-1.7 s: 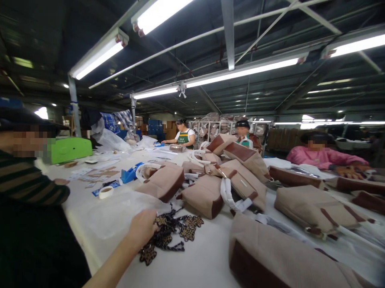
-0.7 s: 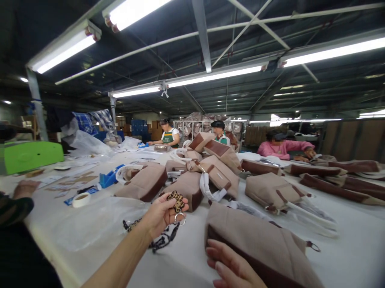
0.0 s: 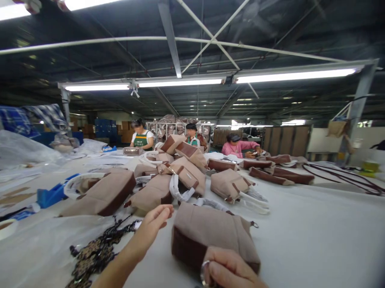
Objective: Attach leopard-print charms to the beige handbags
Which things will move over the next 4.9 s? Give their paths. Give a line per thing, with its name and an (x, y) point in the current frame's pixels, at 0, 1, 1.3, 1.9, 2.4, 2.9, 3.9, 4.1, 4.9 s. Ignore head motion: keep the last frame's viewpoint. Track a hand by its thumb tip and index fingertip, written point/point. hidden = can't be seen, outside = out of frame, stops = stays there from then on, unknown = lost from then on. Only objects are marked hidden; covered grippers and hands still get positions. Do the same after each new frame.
leopard-print charm with ring and black cord: (206, 278) (218, 245) (220, 239) (215, 261) (211, 262) (209, 256) (209, 261) (205, 261) (207, 269)
beige handbag with white-wrapped handles: (214, 238) (174, 243) (175, 244) (172, 243) stops
left hand: (171, 207)/(173, 208) (146, 228)/(146, 215) (141, 228)/(128, 205) (211, 247)/(211, 260) (206, 241)/(199, 255) (205, 250)/(204, 258) (203, 247)/(198, 261) (199, 246)/(195, 263) (198, 250)/(191, 269)
right hand: (206, 258)/(210, 282) (216, 229)/(217, 245) (224, 222)/(222, 235) (209, 242)/(203, 245) (204, 263)/(198, 233) (204, 258)/(196, 234) (205, 271)/(203, 246) (201, 283)/(203, 250) (216, 252)/(212, 258)

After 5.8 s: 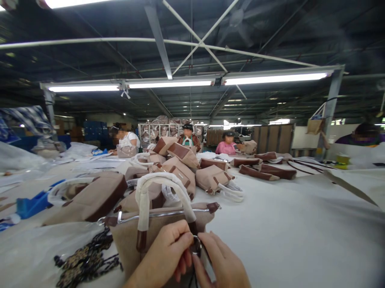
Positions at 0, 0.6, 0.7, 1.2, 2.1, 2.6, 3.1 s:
leopard-print charm with ring and black cord: (199, 252) (197, 244) (199, 241) (193, 240) (197, 243) (197, 241) hidden
left hand: (198, 234)/(190, 248) (187, 221)/(182, 235) (179, 209)/(176, 217) (198, 211)/(196, 211) (193, 205)/(191, 208) stops
right hand: (199, 254)/(194, 237) (190, 243)/(190, 253) (189, 240)/(191, 248) (193, 244)/(196, 251) (194, 238)/(195, 246) (194, 238)/(191, 239) unknown

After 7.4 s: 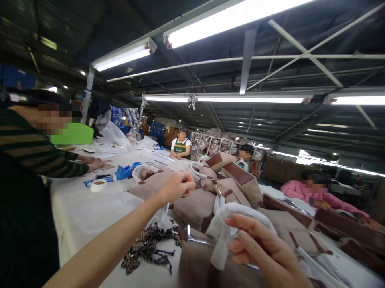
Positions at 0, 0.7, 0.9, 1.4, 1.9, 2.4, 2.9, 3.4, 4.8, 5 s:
beige handbag with white-wrapped handles: (220, 264) (220, 264) (220, 264) (220, 264) (234, 283) (234, 286) outside outside stops
white strip of clear plastic tag fasteners: (161, 216) (167, 236) (166, 257) (154, 252) stops
left hand: (196, 186)/(192, 189) (165, 244)/(182, 228) (169, 250)/(178, 251) unknown

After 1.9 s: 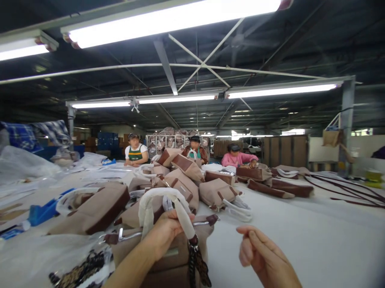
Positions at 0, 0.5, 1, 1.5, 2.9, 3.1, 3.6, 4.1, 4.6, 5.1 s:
leopard-print charm with ring and black cord: (200, 266) (200, 266) (200, 266) (201, 273) (191, 278) (193, 279) (193, 284) (194, 281) (194, 280) (198, 286)
beige handbag with white-wrapped handles: (164, 258) (163, 260) (163, 266) (157, 256) stops
left hand: (187, 228)/(191, 219) (188, 227)/(194, 231) (176, 233)/(182, 229) (176, 266)/(187, 275) (189, 281)/(189, 266) (190, 281)/(188, 270) (190, 286)/(189, 275) (189, 287)/(191, 278) (183, 273)/(187, 283) (187, 261)/(187, 278)
right hand: (247, 226)/(235, 228) (221, 219)/(214, 218) (206, 250)/(212, 258) (205, 257)/(209, 261) (202, 255)/(199, 264) (202, 260)/(194, 263) (200, 262)/(201, 273) (202, 262)/(199, 273) (204, 263)/(197, 273) (200, 256)/(196, 267)

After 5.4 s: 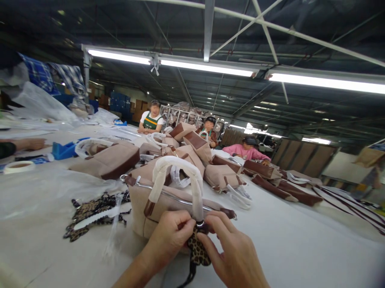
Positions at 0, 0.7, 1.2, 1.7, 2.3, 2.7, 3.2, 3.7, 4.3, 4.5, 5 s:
leopard-print charm with ring and black cord: (199, 249) (197, 244) (199, 229) (195, 231) (193, 232) (197, 231) (197, 221) (194, 227) (206, 223) stops
left hand: (194, 223)/(185, 238) (184, 221)/(184, 239) (195, 235)/(196, 232) (188, 233)/(191, 236) (189, 235)/(192, 239) (193, 224)/(198, 229) (193, 217)/(199, 218) (191, 213)/(191, 221) (198, 205)/(203, 214) (197, 207)/(203, 207) (196, 207)/(197, 212)
right hand: (204, 230)/(202, 226) (203, 231)/(196, 235) (210, 233)/(202, 233) (203, 224)/(204, 236) (203, 224)/(201, 235) (202, 215)/(199, 229) (199, 219)/(196, 227) (197, 216)/(192, 220) (210, 210)/(206, 218) (210, 209)/(203, 217) (207, 211)/(201, 220)

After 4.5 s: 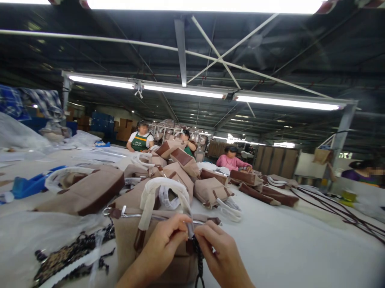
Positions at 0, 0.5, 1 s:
left hand: (186, 233)/(192, 231) (185, 233)/(187, 238) (187, 235)/(187, 238)

